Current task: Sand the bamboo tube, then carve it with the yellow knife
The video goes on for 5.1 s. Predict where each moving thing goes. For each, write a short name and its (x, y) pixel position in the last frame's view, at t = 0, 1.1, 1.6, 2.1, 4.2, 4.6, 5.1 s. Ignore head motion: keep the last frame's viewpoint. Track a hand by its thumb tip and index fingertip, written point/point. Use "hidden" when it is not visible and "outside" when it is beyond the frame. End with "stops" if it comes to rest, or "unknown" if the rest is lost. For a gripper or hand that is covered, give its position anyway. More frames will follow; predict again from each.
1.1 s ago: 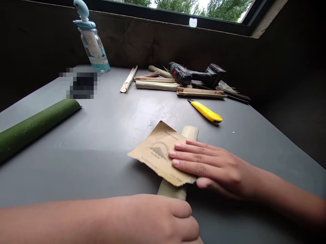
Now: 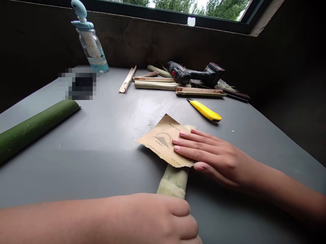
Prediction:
tan sandpaper sheet: (168, 141) (163, 155) (169, 140) (169, 140) (166, 137) (169, 136) (158, 159)
right hand: (195, 164)/(176, 149) (200, 182)/(176, 162) (198, 163)/(177, 148) (197, 163)/(178, 149) (193, 166)/(174, 154) (190, 170)/(176, 146) (192, 190)/(170, 168)

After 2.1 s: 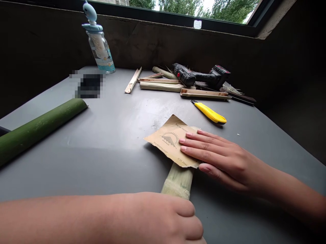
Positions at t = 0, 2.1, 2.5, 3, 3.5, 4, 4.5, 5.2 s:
tan sandpaper sheet: (174, 141) (171, 138) (174, 137) (163, 159) (166, 155) stops
right hand: (202, 165)/(183, 150) (198, 168)/(179, 155) (195, 171)/(181, 147) (197, 191)/(175, 168) (198, 190)/(176, 166) (198, 185)/(178, 163) (199, 185)/(178, 163) unknown

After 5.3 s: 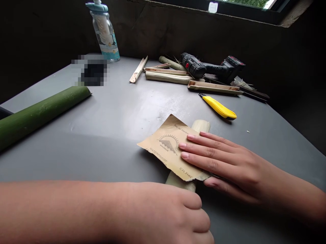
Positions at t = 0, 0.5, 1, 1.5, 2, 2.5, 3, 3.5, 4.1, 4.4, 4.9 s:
tan sandpaper sheet: (173, 147) (173, 148) (173, 147) (173, 147) (173, 148) (175, 148) (170, 151) (166, 154) (173, 144) stops
left hand: outside outside outside outside outside outside outside outside outside outside outside/(193, 243)

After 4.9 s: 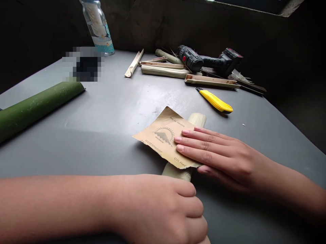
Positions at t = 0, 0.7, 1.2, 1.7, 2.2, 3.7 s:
left hand: (188, 238)/(187, 230) outside outside/(190, 243) outside outside outside/(187, 240)

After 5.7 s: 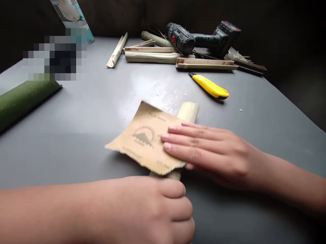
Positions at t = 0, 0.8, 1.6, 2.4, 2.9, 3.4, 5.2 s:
tan sandpaper sheet: (150, 138) (151, 142) (151, 142) (157, 143) (151, 150) (151, 148) (158, 146)
pale peeled bamboo tube: (170, 165) (173, 165) (172, 165) (173, 168) (174, 170) (173, 168) (174, 167)
left hand: outside outside/(161, 243) outside unknown
right hand: (189, 155)/(170, 144) (193, 160)/(172, 148) (193, 163)/(170, 148) (194, 163)/(166, 153) (204, 158)/(171, 157) (202, 159)/(172, 156) (203, 166)/(171, 155)

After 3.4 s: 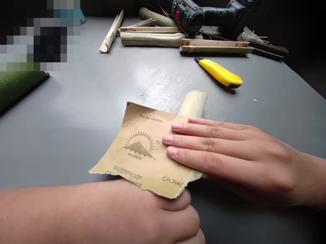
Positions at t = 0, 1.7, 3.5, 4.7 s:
tan sandpaper sheet: (148, 149) (155, 149) (173, 79) (146, 119)
pale peeled bamboo tube: (174, 168) (174, 167) (169, 147) hidden
left hand: (163, 242)/(174, 241) (170, 227)/(175, 233) (180, 231)/(157, 235) unknown
right hand: (211, 165)/(173, 159) (216, 179)/(171, 160) (206, 111)/(181, 105) (193, 139)/(164, 134)

